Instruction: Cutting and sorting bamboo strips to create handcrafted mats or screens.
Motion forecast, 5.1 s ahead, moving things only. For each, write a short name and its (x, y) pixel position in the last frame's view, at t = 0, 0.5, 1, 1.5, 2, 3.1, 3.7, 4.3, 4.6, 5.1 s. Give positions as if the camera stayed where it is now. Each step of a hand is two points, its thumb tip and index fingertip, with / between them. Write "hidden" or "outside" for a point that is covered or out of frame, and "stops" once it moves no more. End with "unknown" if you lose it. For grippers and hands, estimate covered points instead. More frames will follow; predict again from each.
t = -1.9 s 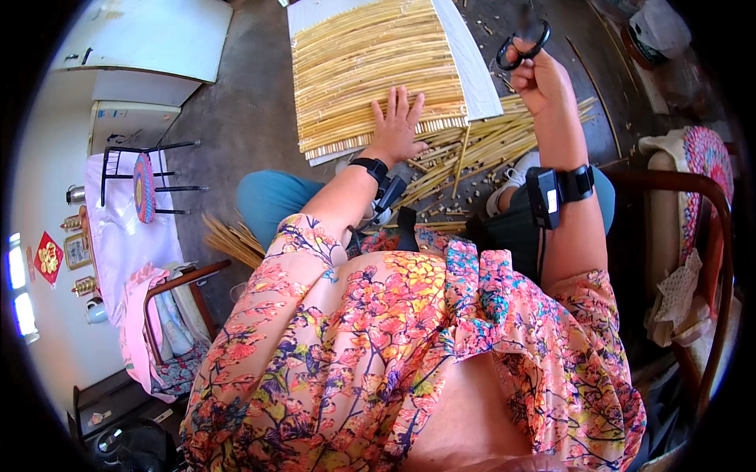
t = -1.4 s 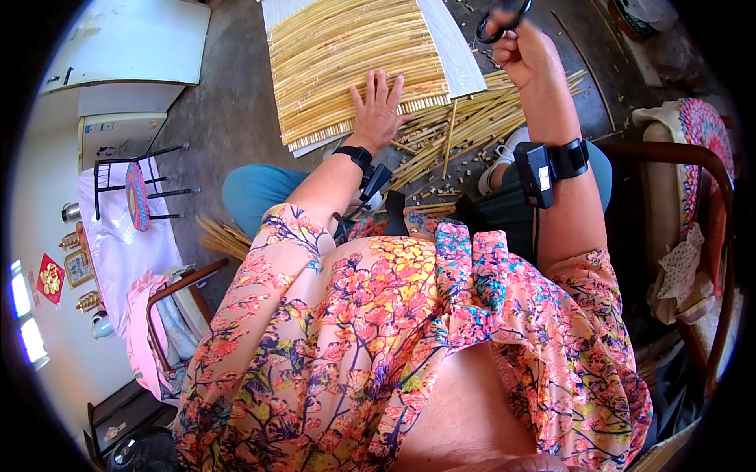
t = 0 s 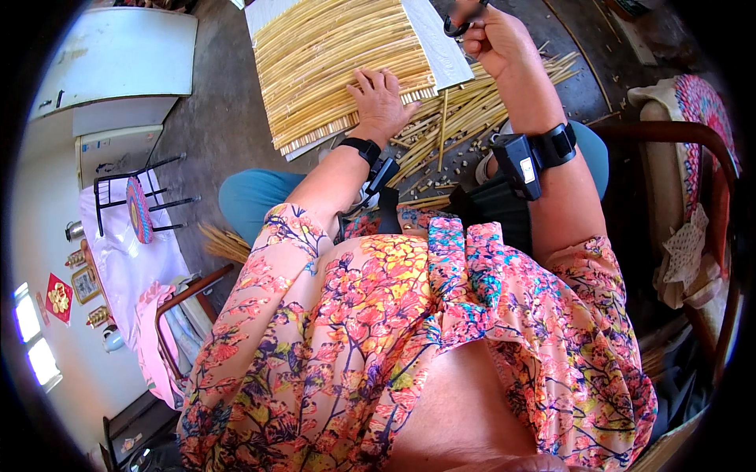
black-handled scissors: (465, 12) (460, 14) (462, 15) (462, 15) (460, 14) (455, 9) (461, 2) (438, 2) (450, 13) (585, 66)
left hand: (416, 102)/(384, 69) (409, 103)/(386, 70) (410, 103)/(386, 69) (411, 100)/(384, 69) (410, 99)/(385, 69) (393, 91)/(370, 62) (394, 110)/(365, 75) (363, 118)/(359, 79) (358, 112)/(359, 74) (360, 111)/(357, 70)
right hand: (466, 7)/(461, 10) (460, 11)/(454, 15) (460, 11)/(457, 18) (461, 15)/(457, 19) (459, 16)/(454, 21) (451, 7)/(453, 16) (453, 7)/(455, 17) (425, 26)/(426, 35) (446, 33)/(450, 37) (560, 98)/(560, 102)

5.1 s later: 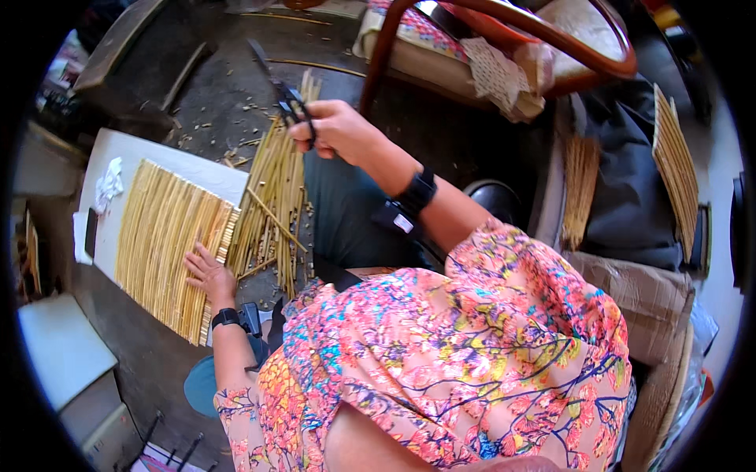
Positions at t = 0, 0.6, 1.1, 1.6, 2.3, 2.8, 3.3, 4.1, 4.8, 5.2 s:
woven bamboo strip mat: (172, 248) (172, 248) (170, 250) (145, 269) (109, 271) (161, 284) (182, 272) stops
black-handled scissors: (285, 94) (318, 93) (296, 67) (294, 74) (302, 74) (300, 74) (296, 83) (285, 88) (272, 91) (273, 90)
left hand: (223, 269)/(194, 244) (223, 260)/(205, 234) (231, 257)/(219, 232) (188, 267)/(178, 247) (123, 341)/(116, 337) (171, 332)/(166, 326) (187, 321)/(185, 310) (189, 314)/(190, 308) (192, 313)/(192, 311) (198, 319)/(195, 338)
right hand: (291, 135)/(296, 135) (322, 126)/(323, 119) (311, 107)/(313, 104) (308, 107)/(310, 105) (309, 104)/(315, 100) (308, 100)/(312, 97) (301, 103)/(306, 102) (293, 108)/(296, 107) (292, 114)/(289, 112) (288, 117)/(290, 112)

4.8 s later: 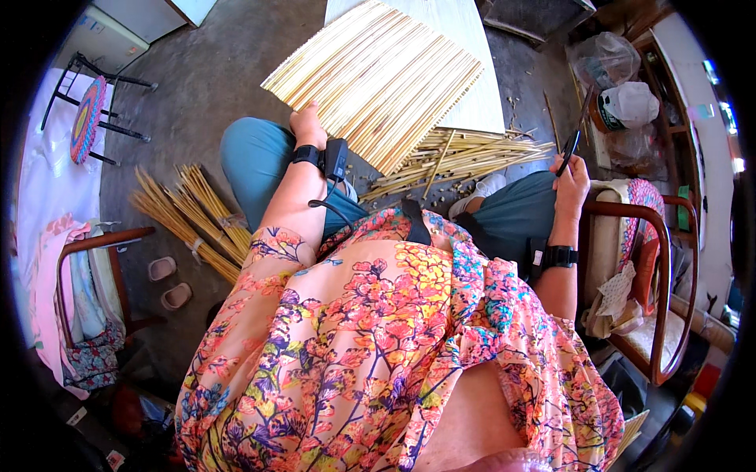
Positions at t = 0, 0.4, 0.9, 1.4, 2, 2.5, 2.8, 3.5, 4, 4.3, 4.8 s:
woven bamboo strip mat: (376, 80) (375, 83) (377, 83) (380, 80) (378, 80) (379, 80) (384, 80) (390, 76) stops
black-handled scissors: (574, 139) (580, 141) (585, 137) (588, 138) (583, 140) (583, 138) (585, 142) (593, 157) (618, 170) (624, 193) (605, 288)
left hand: (317, 99)/(314, 99) (316, 108)/(287, 110) (397, 133)/(390, 101) (396, 138)/(395, 108) (397, 139)/(397, 109) (395, 140)/(399, 117) (398, 141)/(405, 117) (391, 132)/(400, 109) (390, 123)/(399, 97) (388, 128)/(396, 103) (388, 127)/(395, 105)
right hand: (562, 160)/(560, 156) (564, 159)/(565, 158) (564, 158)/(564, 158) (564, 157)/(563, 159) (561, 162)/(559, 158) (557, 158)/(558, 158) (559, 161)/(560, 159) (562, 159)/(562, 159) (578, 161)/(574, 164) (585, 192)/(583, 193) (592, 291)/(589, 292)

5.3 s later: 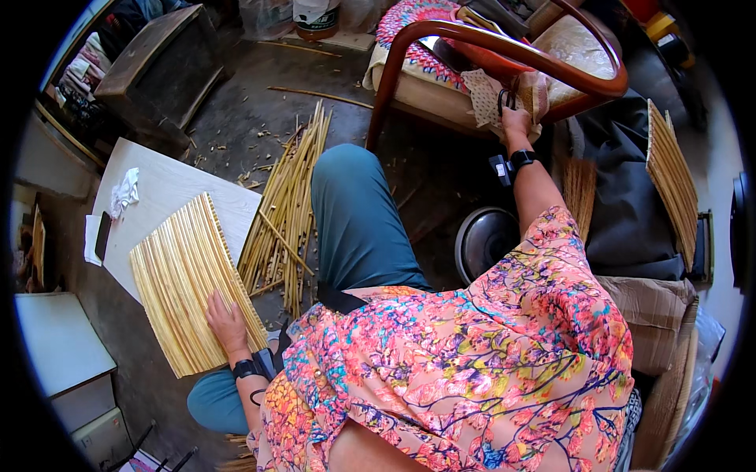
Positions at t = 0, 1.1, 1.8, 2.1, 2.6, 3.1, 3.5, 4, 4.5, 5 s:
woven bamboo strip mat: (193, 281) (188, 299) (181, 302) (180, 295) (176, 290) (161, 281) (103, 305) (151, 267) (161, 258) (141, 233)
black-handled scissors: (509, 97) (487, 125) stops
left hand: (231, 305)/(214, 291) (210, 349)/(218, 341) (206, 339)/(205, 327) (205, 338)/(203, 324) (211, 339)/(209, 325) (206, 338)/(205, 323) (153, 333)/(142, 328) (175, 311)/(164, 293) (190, 307)/(175, 284) (192, 295)/(177, 283)
right hand: (503, 108)/(508, 113) (327, 194)/(319, 179) (310, 217)/(305, 215) (305, 215)/(302, 212) (302, 222)/(300, 221) (284, 220)/(283, 218) (221, 240)/(210, 213) (181, 162)/(182, 186) (211, 190)/(207, 188) (212, 161)/(205, 157)

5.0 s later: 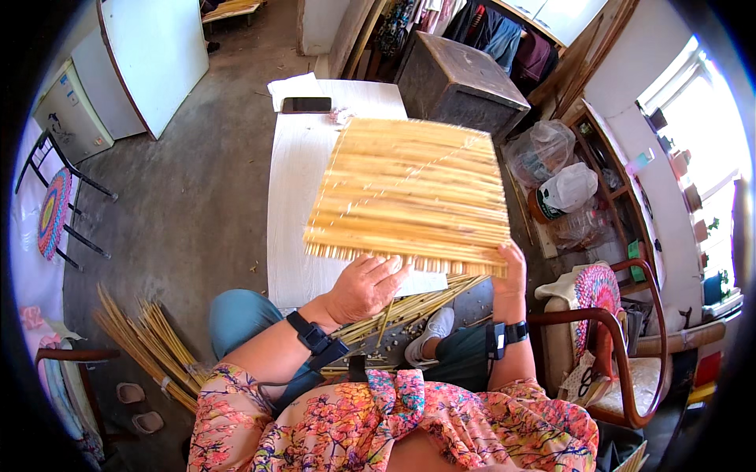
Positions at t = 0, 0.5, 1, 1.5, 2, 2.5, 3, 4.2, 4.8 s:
woven bamboo strip mat: (410, 191) (461, 83) (447, 71) hidden hidden hidden hidden hidden hidden
left hand: (396, 285)/(410, 269) (388, 295)/(401, 274) (372, 300)/(379, 278) (359, 300)/(361, 286) (348, 296)/(355, 277) (337, 279)/(336, 241) (324, 281)/(322, 242) (313, 280)/(313, 238) (326, 270)/(330, 236)
right hand: (502, 244)/(493, 231) (517, 129)/(513, 126) (482, 97)/(478, 95) (474, 133)/(464, 136) (511, 259)/(498, 263) (491, 277)/(482, 283) (447, 283)/(462, 262) (407, 305)/(404, 292) (451, 288)/(449, 285)

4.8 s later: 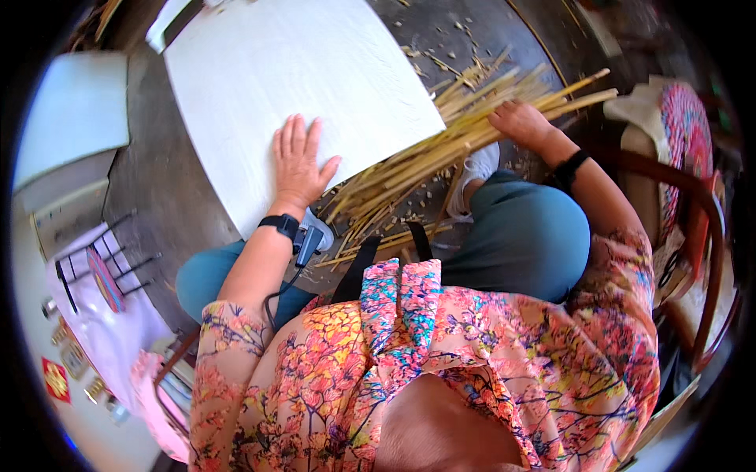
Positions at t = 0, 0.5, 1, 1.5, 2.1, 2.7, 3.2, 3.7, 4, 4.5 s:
bunch of long bamboo strips: (461, 139) (439, 114) (360, 50) (293, 68) (306, 74) (314, 73) (313, 59) (307, 59) (309, 59) (318, 57)
left hand: (336, 157)/(318, 119) (304, 92)/(308, 83) (174, 152)/(201, 144) (176, 163)/(193, 157) (272, 110)/(231, 102) (331, 111)/(297, 87) (320, 109)/(290, 83) (291, 132)/(261, 105) (300, 123)/(273, 95) (301, 124)/(275, 94)
right hand: (503, 124)/(499, 120) (512, 64)/(508, 62) (483, 16)/(472, 6) (374, 38)/(370, 18) (347, 67)/(346, 27) outside (508, 40)/(512, 28) (512, 59)/(505, 41) (511, 99)/(489, 67) (468, 133)/(455, 110)

